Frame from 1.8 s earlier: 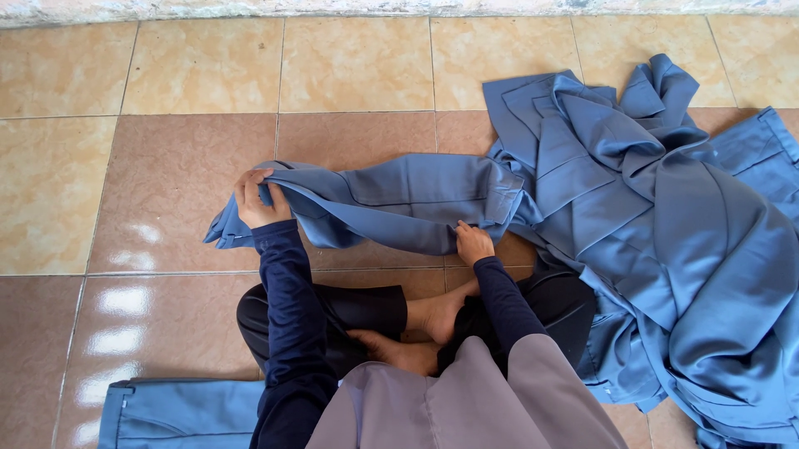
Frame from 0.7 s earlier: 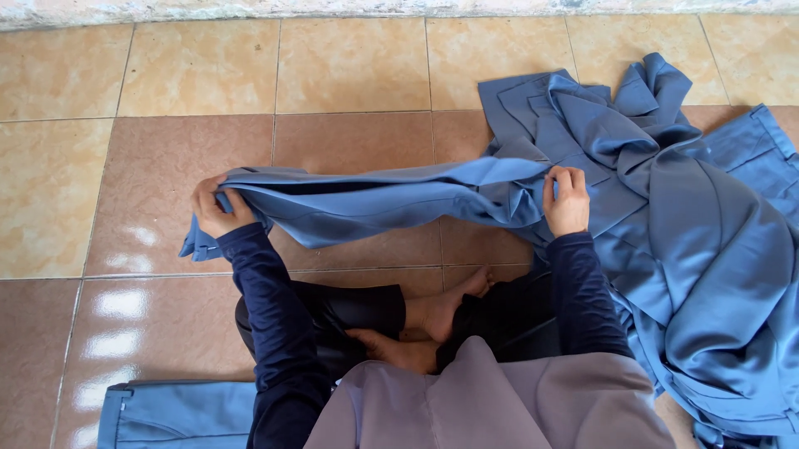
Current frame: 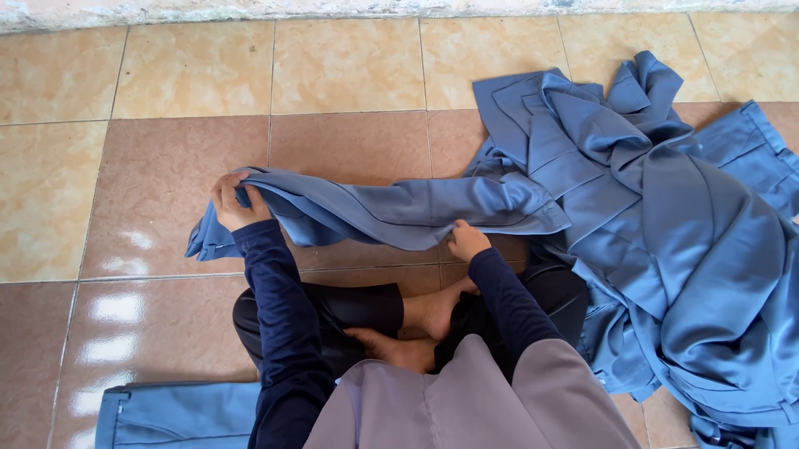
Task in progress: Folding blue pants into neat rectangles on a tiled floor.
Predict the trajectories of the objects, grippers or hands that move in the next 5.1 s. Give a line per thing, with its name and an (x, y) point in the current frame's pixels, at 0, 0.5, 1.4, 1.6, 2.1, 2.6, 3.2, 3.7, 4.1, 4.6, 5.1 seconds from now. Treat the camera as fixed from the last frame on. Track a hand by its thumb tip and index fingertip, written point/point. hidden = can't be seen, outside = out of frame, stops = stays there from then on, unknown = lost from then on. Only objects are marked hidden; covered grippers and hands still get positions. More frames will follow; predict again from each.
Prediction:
blue pants: (368, 212) (364, 199) (365, 205) (372, 197) (390, 120) (380, 187) (362, 193) (320, 208) (316, 207) (302, 210) (300, 210)
left hand: (242, 182)/(246, 176) (241, 184)/(245, 178) (238, 191)/(239, 183) (247, 187)/(244, 181) (203, 109)/(183, 100) (284, 239)/(272, 234) (307, 239)/(300, 217) (289, 259)/(263, 230) (332, 252)/(314, 221) (304, 244)/(283, 225) (330, 243)/(303, 221)
right hand: (451, 243)/(456, 236) (454, 222)/(447, 212) (528, 185)/(531, 179) (563, 170)/(570, 177) (668, 99)/(674, 99) (503, 240)/(504, 235) (497, 244)/(502, 214) (481, 240)/(478, 222) (474, 214)/(473, 208) (437, 231)/(431, 212) (428, 232)/(448, 204)

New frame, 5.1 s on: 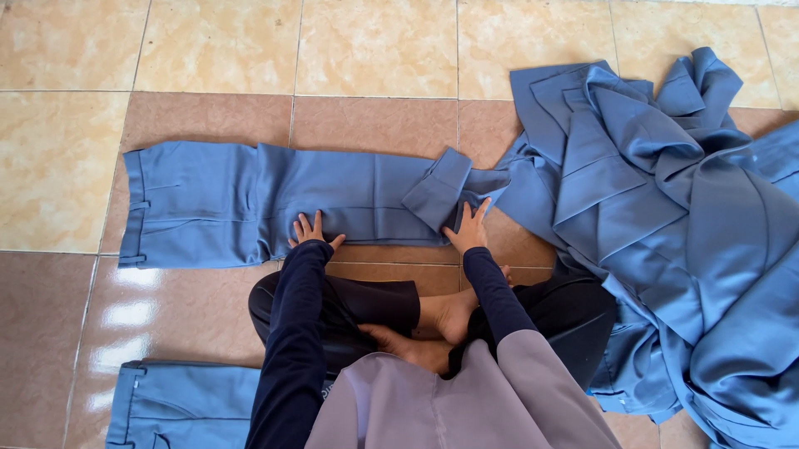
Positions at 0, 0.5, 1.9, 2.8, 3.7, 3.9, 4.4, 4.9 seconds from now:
blue pants: (315, 200) (315, 202) (315, 205) (329, 209) (328, 209) (325, 209) (314, 213) (303, 212)
left hand: (344, 235)/(317, 210) (333, 239)/(301, 216) (336, 239)/(312, 216) (350, 239)/(334, 225) (365, 248)/(350, 219) (371, 237)/(365, 224) (416, 210)/(408, 212) (343, 211)/(341, 202)
right hand: (444, 229)/(467, 201) (512, 228)/(532, 220) (490, 233)/(494, 238) (538, 221)/(549, 212) (464, 236)/(468, 221) (454, 234)/(457, 220) (411, 235)/(409, 222) (445, 239)/(461, 211)

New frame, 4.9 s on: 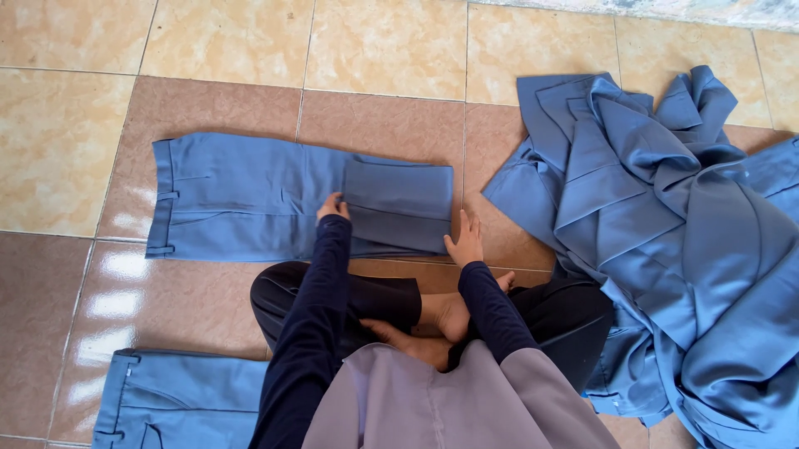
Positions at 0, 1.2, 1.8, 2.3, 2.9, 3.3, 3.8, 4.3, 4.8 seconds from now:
blue pants: (305, 201) (357, 196) (421, 203) (403, 203) (409, 203) (408, 203) (392, 199) (374, 198) (368, 197)
left hand: (343, 203)/(342, 194) (353, 223)/(336, 199) (356, 223)/(329, 200) (356, 222)/(330, 201) (356, 230)/(338, 202) (377, 210)/(372, 202) (407, 207)/(402, 202) (315, 197)/(312, 188) (362, 236)/(342, 210)
right hand: (444, 235)/(461, 208) (495, 216)/(505, 212) (530, 202)/(536, 196) (453, 231)/(463, 215) (464, 234)/(475, 223) (465, 222)/(470, 214) (407, 228)/(412, 209) (425, 230)/(439, 203) (430, 228)/(422, 206)

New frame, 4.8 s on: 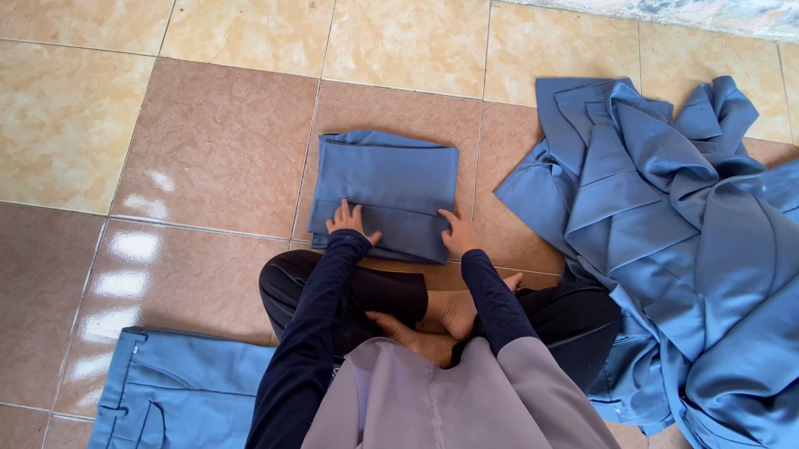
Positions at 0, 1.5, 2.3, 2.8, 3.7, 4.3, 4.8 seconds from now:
blue pants: (385, 196) (417, 183) (428, 190) stops
left hand: (377, 234)/(358, 207) (399, 248)/(383, 213) (387, 229)/(374, 224) (392, 233)/(385, 231) (384, 229)/(371, 225) stops
right hand: (446, 231)/(438, 207) (454, 239)/(455, 229) (465, 235)/(479, 230) (456, 236)/(473, 226) (447, 239)/(460, 231) (455, 226)/(461, 228) (447, 247)/(459, 241)

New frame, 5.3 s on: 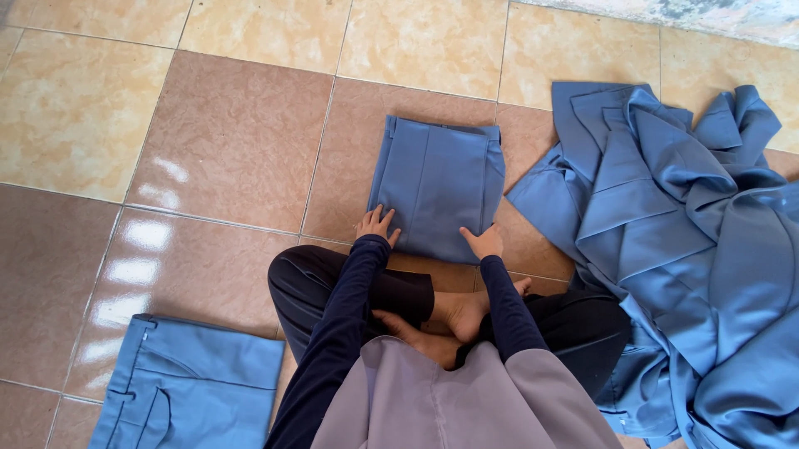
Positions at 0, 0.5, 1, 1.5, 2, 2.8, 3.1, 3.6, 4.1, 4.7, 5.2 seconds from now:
blue pants: (438, 187) (487, 182) (494, 191) (462, 197) (459, 195) (439, 190) (437, 191) (437, 191) (438, 195) (439, 197) (439, 203)
left hand: (399, 229)/(393, 210) (396, 226)/(387, 203) (396, 222)/(389, 210) (408, 220)/(396, 221) (402, 209)/(393, 202) (388, 227)/(372, 220) (393, 228)/(374, 223) (401, 234)/(384, 230) (397, 229)/(380, 228) (384, 225)/(373, 223) (389, 228)/(377, 221)
right hand: (461, 225)/(493, 224) (519, 179)/(536, 172) (433, 213)/(432, 193) (436, 223)/(439, 206) (496, 234)/(516, 224) (473, 240)/(481, 232) (470, 237)/(486, 233) (464, 241)/(477, 237) (470, 248)/(484, 243) (489, 230)/(500, 231) (479, 240)/(488, 233)

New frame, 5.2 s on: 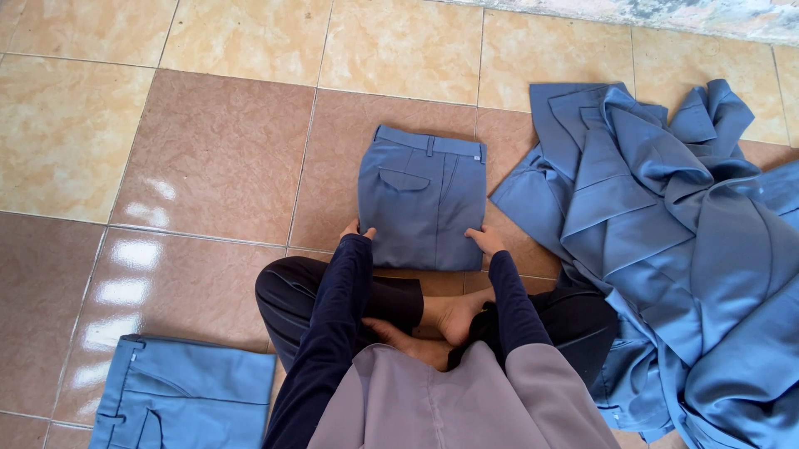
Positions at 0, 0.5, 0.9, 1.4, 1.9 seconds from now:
blue pants: (422, 200) (425, 208) (427, 209) (414, 203) (301, 220)
left hand: (374, 227)/(362, 221) (382, 204)/(361, 210) (380, 201)/(367, 206) (356, 195)/(354, 214) (229, 257)/(243, 258)
right hand: (462, 234)/(471, 227) (463, 221)/(480, 228) (470, 213)/(479, 216) (464, 203)/(465, 204) (359, 199)/(359, 203)

